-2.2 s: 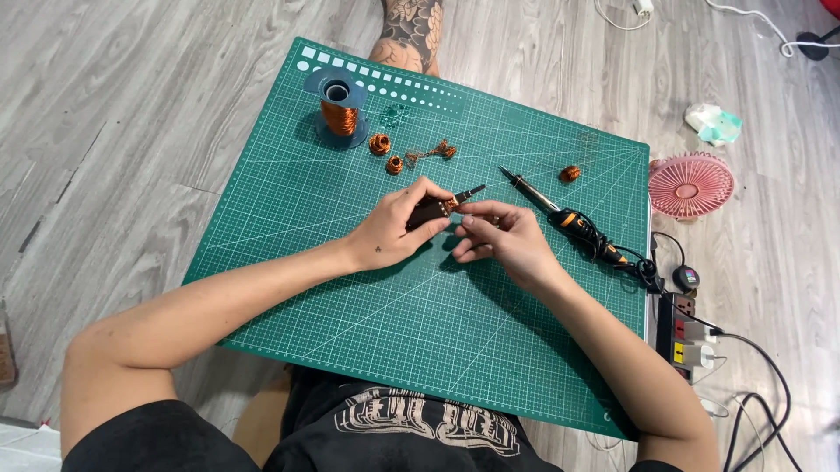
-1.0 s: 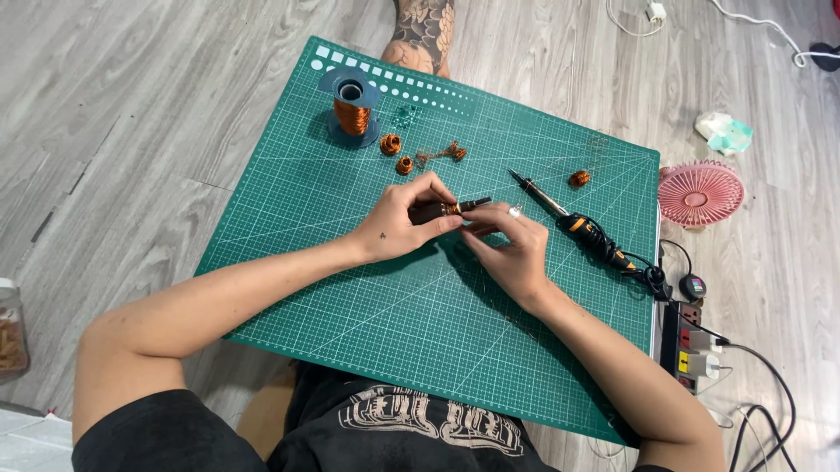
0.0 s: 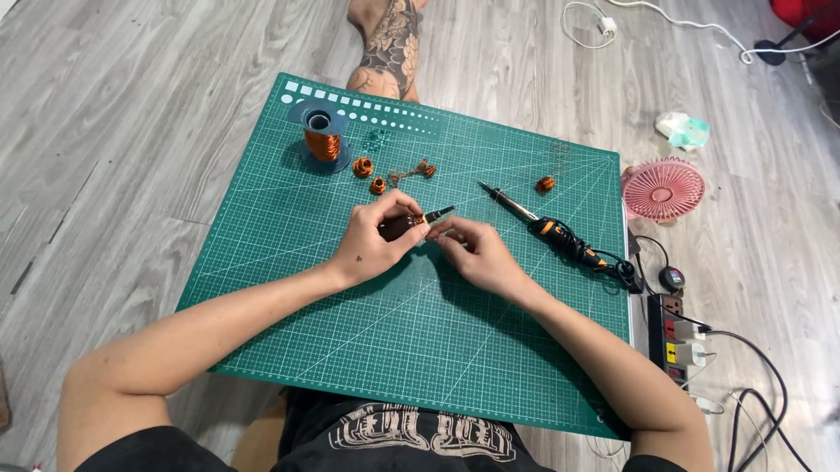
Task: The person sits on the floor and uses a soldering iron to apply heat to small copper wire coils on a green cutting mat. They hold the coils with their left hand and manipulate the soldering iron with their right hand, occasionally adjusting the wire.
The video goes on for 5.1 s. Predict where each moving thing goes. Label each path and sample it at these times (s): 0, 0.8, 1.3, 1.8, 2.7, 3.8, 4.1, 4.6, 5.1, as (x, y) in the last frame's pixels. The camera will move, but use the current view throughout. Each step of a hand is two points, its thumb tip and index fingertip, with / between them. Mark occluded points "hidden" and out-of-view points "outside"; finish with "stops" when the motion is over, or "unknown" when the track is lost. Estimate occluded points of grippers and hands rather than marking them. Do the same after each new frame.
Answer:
dark motor armature with shaft and copper windings: (408, 223) (407, 221) (423, 243) (422, 243) (426, 247) (429, 275) (435, 259) (424, 217) (438, 247)
thin copper wire strand: (430, 233) (430, 242) (434, 251) (435, 255) (445, 230) (445, 225) (452, 220) (442, 241) (456, 224)
left hand: (426, 228)/(418, 219) (427, 221)/(424, 215) (435, 242)/(430, 236) (433, 246)/(429, 238) (444, 258)/(437, 240) (432, 277)/(448, 259) (436, 262)/(447, 253) (430, 225)/(438, 202) (442, 254)/(449, 231)
right hand: (442, 240)/(431, 236) (452, 251)/(429, 252) (444, 255)/(425, 263) (443, 261)/(425, 271) (456, 228)/(439, 233) (455, 224)/(444, 221) (457, 222)/(454, 219) (449, 245)/(446, 245) (461, 222)/(461, 219)

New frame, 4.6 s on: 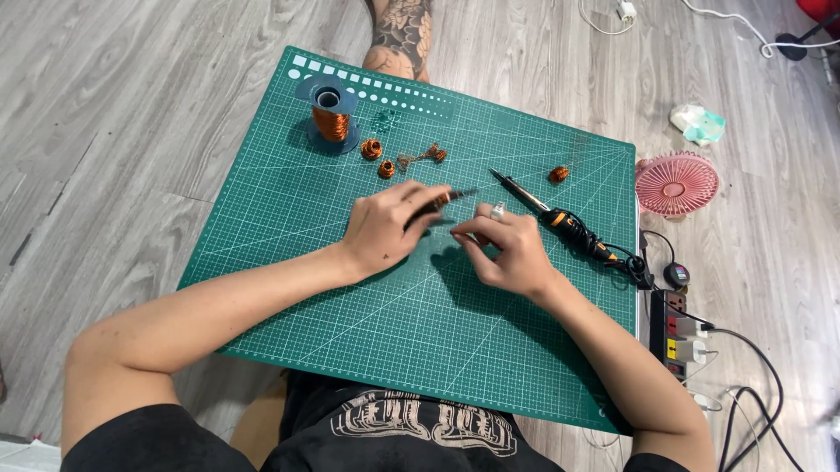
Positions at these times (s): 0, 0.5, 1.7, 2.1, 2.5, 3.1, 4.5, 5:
dark motor armature with shaft and copper windings: (433, 205) (446, 237) (447, 232) (434, 213) (409, 177) (409, 180) (441, 236) (447, 250)
thin copper wire strand: (451, 231) (466, 213) hidden (481, 198) (519, 163) hidden (455, 225) (465, 217)
left hand: (440, 213)/(449, 190) (450, 243)/(459, 221) (449, 233)/(453, 225) (440, 220)/(446, 204) (427, 187)/(425, 167) (422, 187)/(421, 165) (446, 242)/(451, 222) (447, 251)/(458, 238)
right hand: (458, 235)/(455, 235) (472, 211)/(471, 208) (454, 235)/(475, 219) (487, 196)/(478, 192) (529, 170)/(520, 159) (487, 319)/(467, 274) (472, 220)/(465, 223) (471, 215)/(469, 214)

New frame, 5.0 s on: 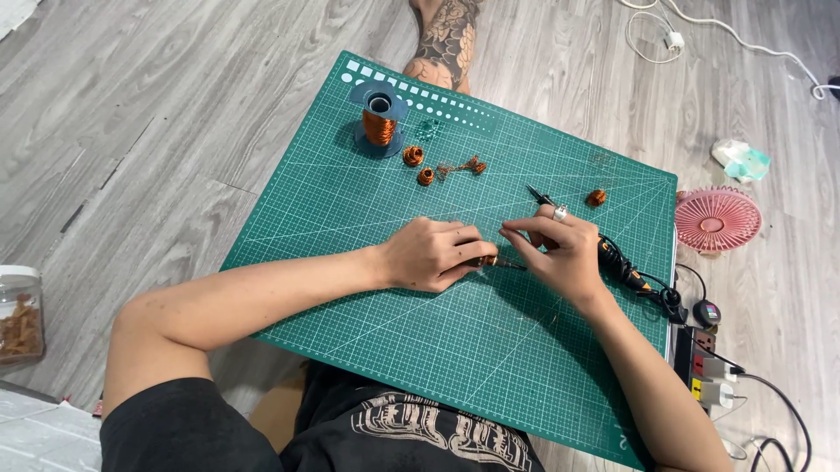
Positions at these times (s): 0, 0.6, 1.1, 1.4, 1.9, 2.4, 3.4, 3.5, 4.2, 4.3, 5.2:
dark motor armature with shaft and copper windings: (480, 261) (464, 216) (479, 252) (475, 237) (473, 245) (475, 243) (475, 244) (473, 238) (482, 258) stops
thin copper wire strand: (501, 229) (486, 237) (500, 229) (495, 230) (495, 234) (495, 228) (492, 230) (492, 229) (498, 227) stops
left hand: (480, 262)/(492, 250) (475, 226)/(479, 204) (480, 258)/(497, 237) (480, 246)/(490, 227) (475, 251)/(487, 227) (481, 252)/(490, 233) (480, 252)/(489, 233) (478, 246)/(487, 226) (483, 262)/(495, 244) stops
right hand: (507, 229)/(506, 227) (494, 243)/(490, 236) (503, 228)/(505, 227) (503, 236)/(498, 230) (501, 232)/(500, 230) (497, 233)/(496, 225) (493, 238)/(495, 230) (493, 240)/(493, 230) (504, 228)/(503, 226) stops

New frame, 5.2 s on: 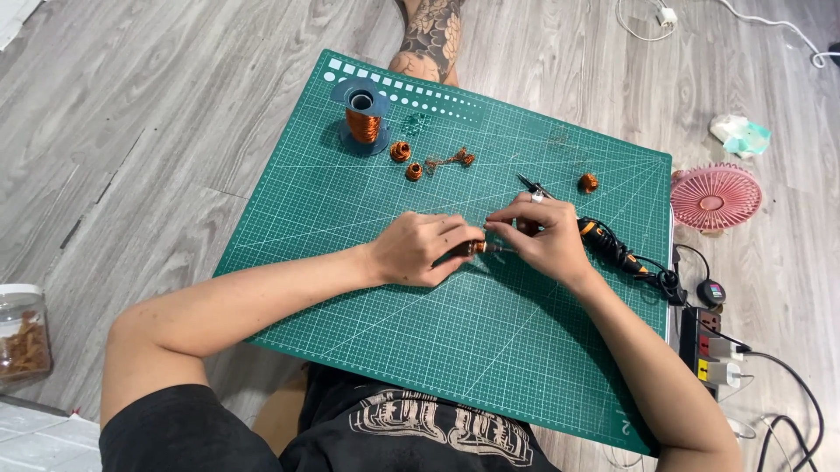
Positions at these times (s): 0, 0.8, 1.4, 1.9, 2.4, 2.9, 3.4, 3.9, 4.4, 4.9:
dark motor armature with shaft and copper windings: (470, 248) (469, 251) (454, 212) (468, 244) (472, 243) (438, 208) (410, 163) (352, 113) (376, 143) (433, 215)
thin copper wire strand: (486, 223) (483, 225) (472, 235) (488, 218) (504, 204) (502, 197) (508, 189) (496, 197) (484, 214) hidden
left hand: (471, 253)/(481, 235) (467, 254)/(482, 237) (463, 221)/(468, 198) (462, 248)/(484, 226) (468, 245)/(489, 236) (458, 217)/(464, 193) (429, 171)/(428, 148) (373, 109)/(367, 90) (402, 143)/(398, 120) (446, 221)/(450, 199)
right hand: (492, 225)/(491, 223) (491, 226)/(490, 224) (480, 241)/(477, 238) (502, 212)/(496, 219) (515, 196)/(511, 205) (509, 200)/(503, 191) (531, 200)/(508, 193) (519, 207)/(497, 192) (512, 220)/(490, 221) (471, 258)/(488, 178)

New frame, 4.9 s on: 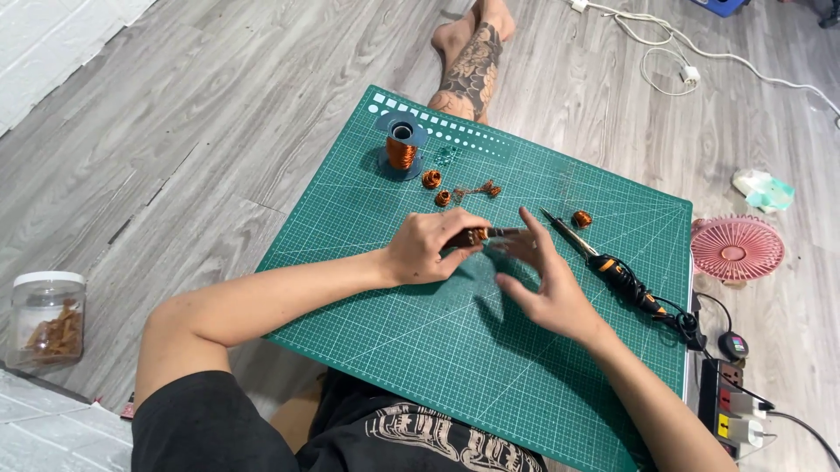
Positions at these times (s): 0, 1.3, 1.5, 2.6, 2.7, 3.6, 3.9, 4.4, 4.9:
dark motor armature with shaft and copper windings: (469, 237) (483, 268) (481, 252) (489, 280) (490, 280) (495, 267) (491, 269) (479, 227) (473, 225)
thin copper wire strand: hidden (510, 262) (501, 259) (508, 259) (508, 258) (525, 254) (525, 258) (510, 277) (493, 259)
left hand: (480, 244)/(485, 224) (490, 276)/(504, 260) (487, 261)/(501, 241) (484, 283)/(502, 276) (484, 283)/(503, 278) (490, 271)/(512, 272) (494, 277)/(513, 254) (496, 243)/(497, 218) (491, 236)/(490, 213)
right hand: (500, 281)/(522, 207) (506, 260)/(500, 256) (502, 263)/(499, 255) (512, 261)/(516, 258) (513, 260)/(517, 255) (541, 244)/(535, 250) (541, 250)/(533, 257) (529, 276)/(520, 278) (511, 274)/(514, 278)

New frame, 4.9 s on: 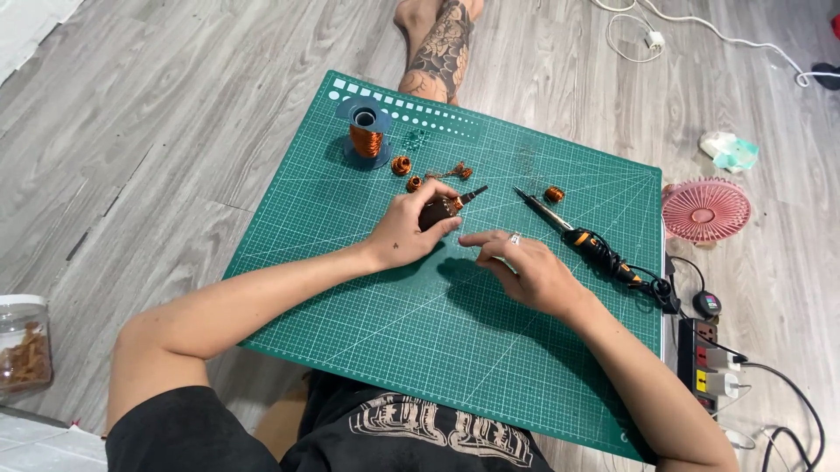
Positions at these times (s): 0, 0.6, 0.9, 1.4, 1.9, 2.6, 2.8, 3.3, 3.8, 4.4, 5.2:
dark motor armature with shaft and copper windings: (441, 210) (467, 270) (466, 267) (459, 255) (460, 256) (459, 256) (459, 258) (453, 233) (458, 252) (461, 249) (462, 265)
thin copper wire strand: (462, 243) (488, 244) (484, 233) (478, 251) (487, 227) (475, 244) (487, 233) (482, 236) (479, 241) (484, 232) (487, 231)
left hand: (460, 219)/(457, 196) (467, 278)/(490, 273) (464, 275)/(479, 259) (469, 260)/(475, 242) (460, 258)/(474, 246) (456, 260)/(478, 234) (456, 263)/(484, 234) (462, 238)/(469, 220) (459, 260)/(469, 237) (467, 257)/(473, 240) (464, 269)/(471, 249)
right hand: (481, 257)/(484, 260) (490, 235)/(492, 233) (489, 233)/(488, 231) (495, 252)/(479, 254) (492, 227)/(493, 229) (493, 242)/(480, 247) (489, 234)/(490, 234) (485, 244)/(487, 241) (489, 236)/(486, 244) (488, 235)/(487, 233) (491, 230)/(491, 228)

